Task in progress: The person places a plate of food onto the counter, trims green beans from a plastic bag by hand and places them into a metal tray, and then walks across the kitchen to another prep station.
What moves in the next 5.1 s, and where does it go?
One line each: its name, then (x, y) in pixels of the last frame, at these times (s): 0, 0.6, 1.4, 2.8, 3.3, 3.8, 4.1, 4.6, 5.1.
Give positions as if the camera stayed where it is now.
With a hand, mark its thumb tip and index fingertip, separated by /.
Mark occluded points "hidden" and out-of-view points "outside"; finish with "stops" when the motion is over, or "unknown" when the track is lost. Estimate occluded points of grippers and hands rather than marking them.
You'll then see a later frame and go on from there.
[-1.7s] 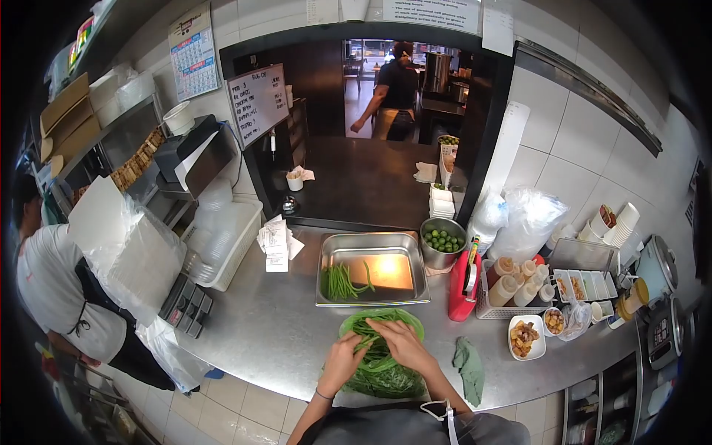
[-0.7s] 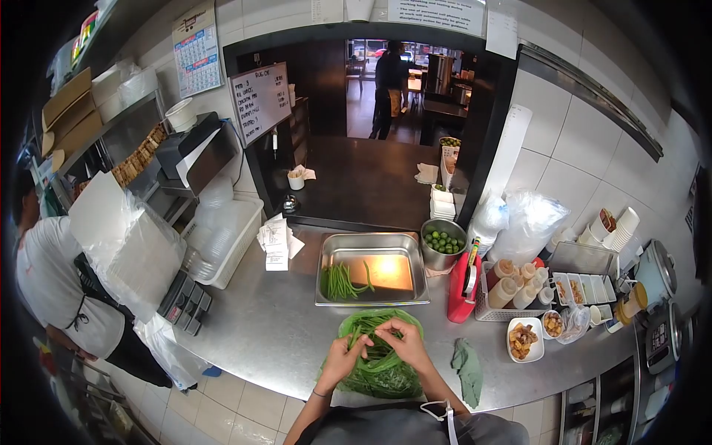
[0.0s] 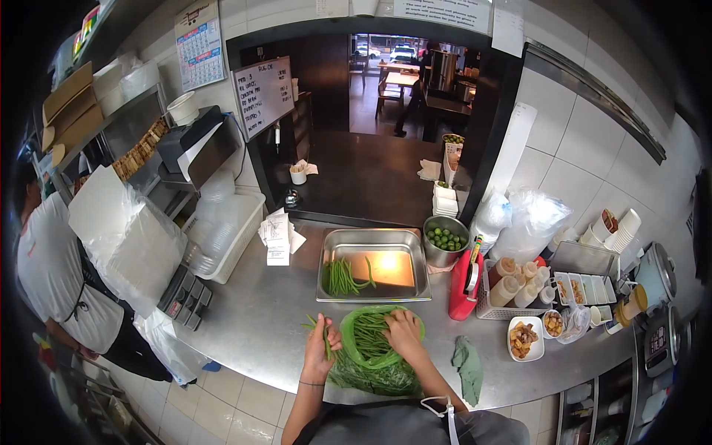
bunch of green beans: (324, 335) (352, 335) (357, 336) (327, 332) (346, 333) (358, 338) (361, 339) (362, 340) (352, 334)
left hand: (319, 313)/(330, 320) (365, 329)/(366, 323) (373, 334)/(373, 328) (326, 312)/(334, 329) (363, 329)/(364, 329) (370, 337)/(367, 328) (372, 340)/(367, 331) (374, 339)/(368, 331) (368, 332)/(362, 326)
right hand: (384, 330)/(384, 317) (385, 328)/(386, 324) (387, 319)/(386, 318) (379, 337)/(378, 329) (388, 335)/(387, 327) (382, 334)/(379, 328) (389, 331)/(389, 326) (388, 330)/(393, 330) (383, 326)/(387, 324)

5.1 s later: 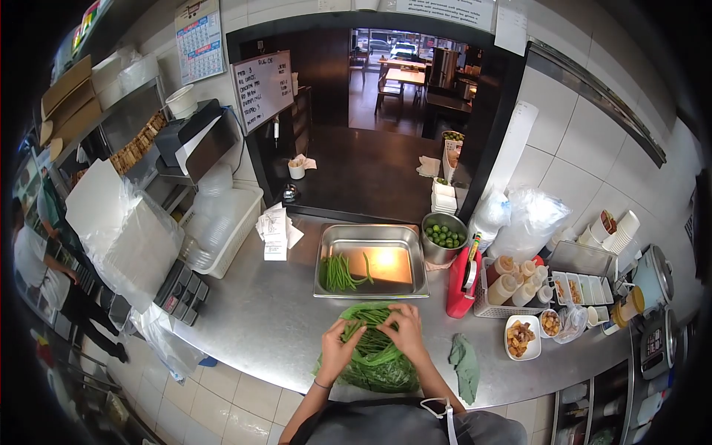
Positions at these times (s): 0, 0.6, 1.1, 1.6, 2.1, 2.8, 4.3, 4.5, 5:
bunch of green beans: (349, 330) (328, 326) (338, 327) (340, 335) (349, 331) (354, 331) (325, 325) (325, 326) (341, 329)
left hand: (365, 328)/(359, 323) (347, 318)/(346, 317) (351, 319)/(354, 317) (340, 315)/(343, 327) (367, 329)/(368, 323) (364, 332)/(358, 327) (342, 316)/(344, 318) (344, 318)/(346, 317) (353, 321)/(362, 318)
right hand: (380, 322)/(385, 321) (372, 336)/(369, 333) (374, 324)/(374, 323) (387, 328)/(385, 323) (377, 325)/(376, 323) (394, 324)/(394, 320) (374, 329)/(374, 324) (380, 323)/(382, 321) (375, 328)/(373, 325)

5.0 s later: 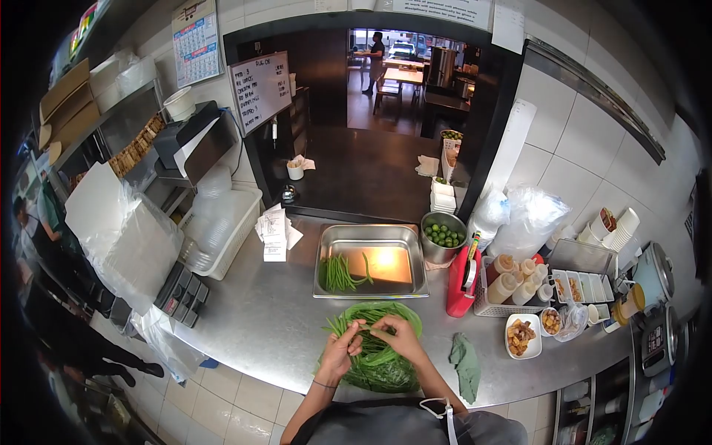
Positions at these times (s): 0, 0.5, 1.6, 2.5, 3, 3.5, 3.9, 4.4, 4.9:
bunch of green beans: (340, 329) (354, 335) (342, 337) (347, 332) (350, 334) (361, 337) (356, 333) (356, 333) (344, 331)
left hand: (353, 322)/(362, 319) (368, 335)/(367, 335) (350, 321)/(357, 320) (364, 330)/(362, 323) (368, 330)/(365, 326) (381, 336)/(378, 332) (377, 334)/(377, 333) (370, 333)/(363, 332) (359, 324)/(358, 325)
right hand: (375, 329)/(372, 325) (378, 331)/(376, 327) (381, 322)/(381, 313) (383, 321)/(383, 317) (376, 326)/(376, 322) (382, 317)/(381, 316) (380, 317)/(384, 316) (382, 321)/(383, 318) (386, 324)/(384, 322)

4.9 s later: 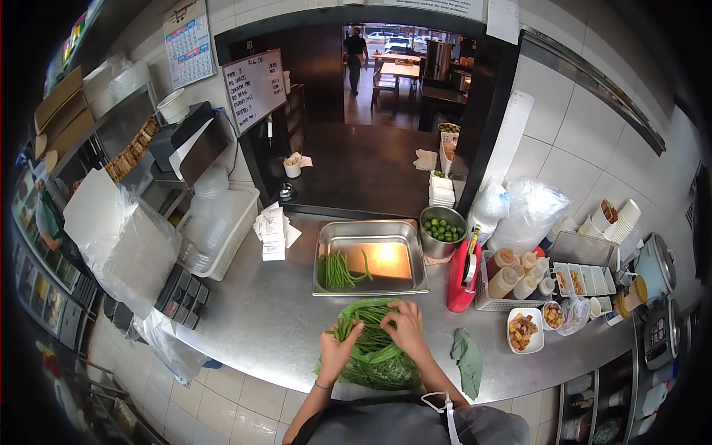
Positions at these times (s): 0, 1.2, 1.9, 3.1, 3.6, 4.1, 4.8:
bunch of green beans: (343, 329) (323, 328) (339, 330) (346, 327) (359, 333) (355, 331) (337, 328)
left hand: (358, 323)/(357, 323) (343, 317)/(344, 316) (357, 320)/(357, 316) (365, 327)/(366, 321) (374, 332)/(367, 329) (375, 328)/(372, 330) (358, 322)/(357, 324)
right hand: (386, 321)/(384, 319) (385, 328)/(385, 331) (386, 308)/(390, 310) (381, 316)/(381, 311) (383, 326)/(381, 320) (368, 326)/(370, 324) (372, 329)/(367, 322)

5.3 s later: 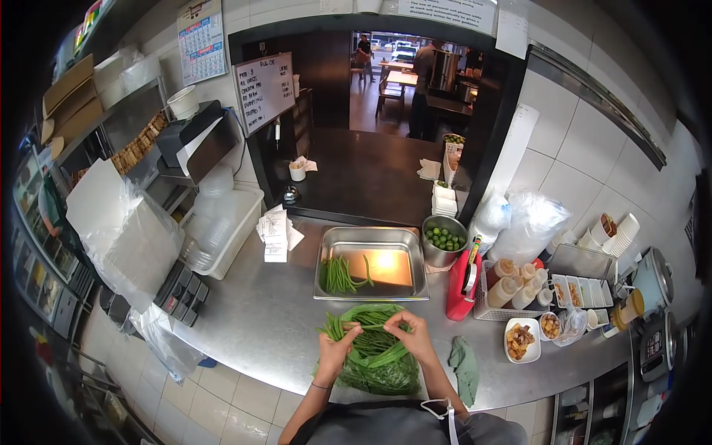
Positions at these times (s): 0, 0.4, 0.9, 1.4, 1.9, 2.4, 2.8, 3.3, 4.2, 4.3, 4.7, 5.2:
bunch of green beans: (336, 330) (328, 330) (339, 335) (346, 330) (350, 331) (358, 337) (361, 338) (363, 339) (336, 336) (332, 333) (333, 332) (343, 334)
left hand: (358, 325)/(357, 324) (338, 318)/(344, 320) (345, 319)/(350, 320) (364, 330)/(369, 327) (367, 332)/(366, 324) (370, 341)/(366, 335) (373, 340)/(367, 334) (374, 339)/(368, 332) (356, 328)/(354, 324) (352, 326)/(350, 323) (357, 327)/(355, 324) (357, 327)/(361, 328)
right hand: (385, 325)/(386, 324) (374, 335)/(373, 332) (388, 330)/(387, 325) (384, 331)/(384, 326) (387, 328)/(389, 323) (383, 337)/(382, 332) (392, 330)/(392, 326) (385, 324)/(382, 326) (375, 334)/(372, 327) (379, 333)/(377, 330) (390, 317)/(390, 318) (372, 334)/(369, 326)

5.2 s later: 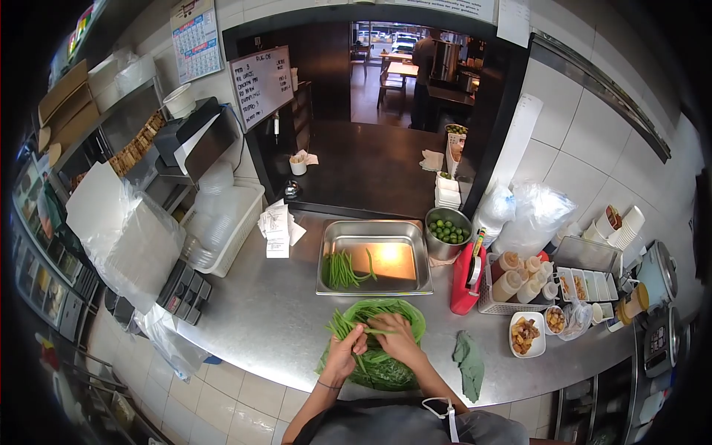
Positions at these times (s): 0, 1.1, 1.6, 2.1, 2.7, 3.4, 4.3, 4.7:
bunch of green beans: (345, 332) (360, 333) (357, 331) (349, 330) (335, 326) (326, 326) (327, 331) (337, 329)
left hand: (359, 324)/(363, 325) (371, 336)/(363, 328) (374, 331)/(368, 326) (369, 327)/(364, 329) (354, 320)/(352, 320) (337, 314)/(340, 312) (323, 312)/(331, 320) (353, 322)/(350, 324)
right hand: (375, 330)/(372, 322) (378, 334)/(376, 327) (392, 320)/(393, 317) (375, 316)/(374, 316) (371, 334)/(366, 327) (387, 322)/(385, 319) (388, 325)/(390, 319) (396, 320)/(394, 313)

